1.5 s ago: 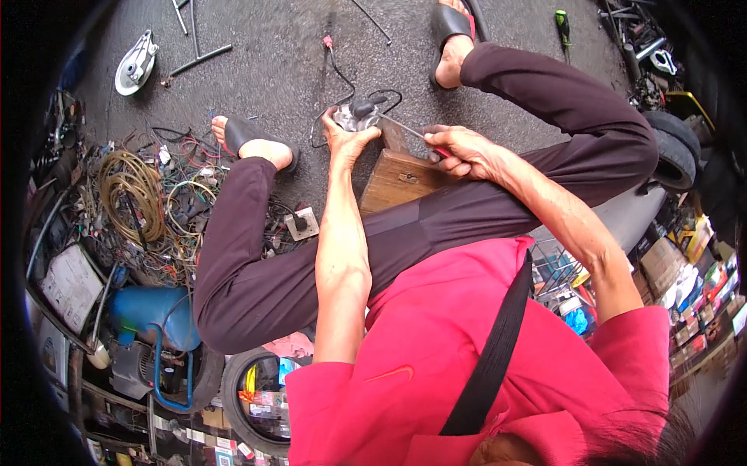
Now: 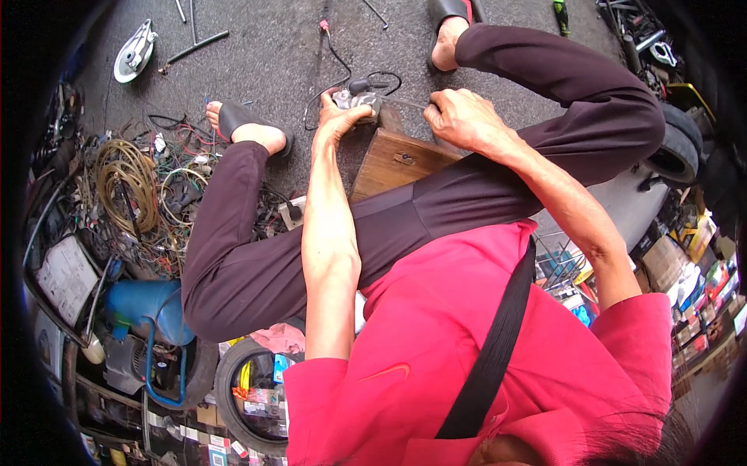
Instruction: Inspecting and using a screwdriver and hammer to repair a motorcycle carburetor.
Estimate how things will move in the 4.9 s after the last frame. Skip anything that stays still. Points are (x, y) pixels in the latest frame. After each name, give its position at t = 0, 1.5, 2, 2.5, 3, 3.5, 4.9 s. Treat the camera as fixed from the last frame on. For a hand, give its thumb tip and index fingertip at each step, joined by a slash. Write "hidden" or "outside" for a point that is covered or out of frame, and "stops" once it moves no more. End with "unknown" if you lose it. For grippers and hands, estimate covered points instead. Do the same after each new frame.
silver metal carburetor with black cable: (355, 103) (363, 100) (363, 100) (366, 101) (366, 102) (370, 99) (376, 96)
red-handled screwdriver: (425, 108) (420, 97) (416, 97) (413, 99) (412, 99) (415, 98) (421, 94)
left hand: (370, 111)/(337, 91) (377, 104)/(351, 89) (375, 112)/(353, 93) (378, 112)/(355, 92) (378, 112)/(355, 91) (383, 108)/(356, 87) (387, 108)/(358, 87)
right hand: (431, 108)/(439, 104) (425, 97)/(427, 95) (422, 104)/(414, 98) (422, 109)/(416, 100) (425, 112)/(419, 103) (412, 98)/(421, 112) (421, 105)/(445, 105)

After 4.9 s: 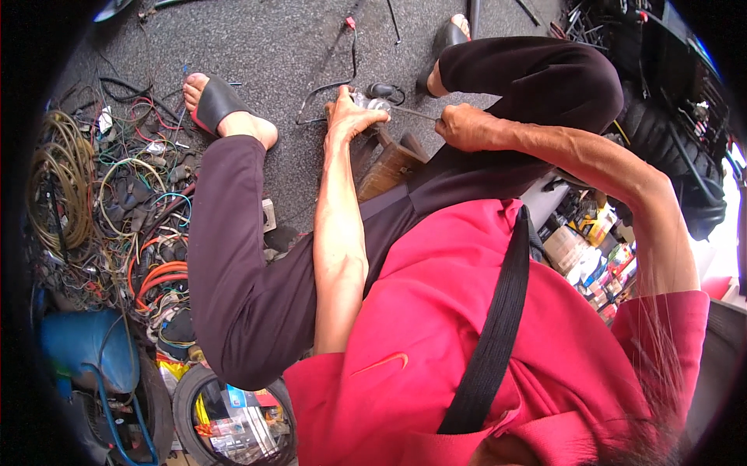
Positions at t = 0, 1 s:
red-handled screwdriver: (435, 119) (427, 106)
right hand: (438, 130)/(450, 131) (437, 100)/(438, 95)

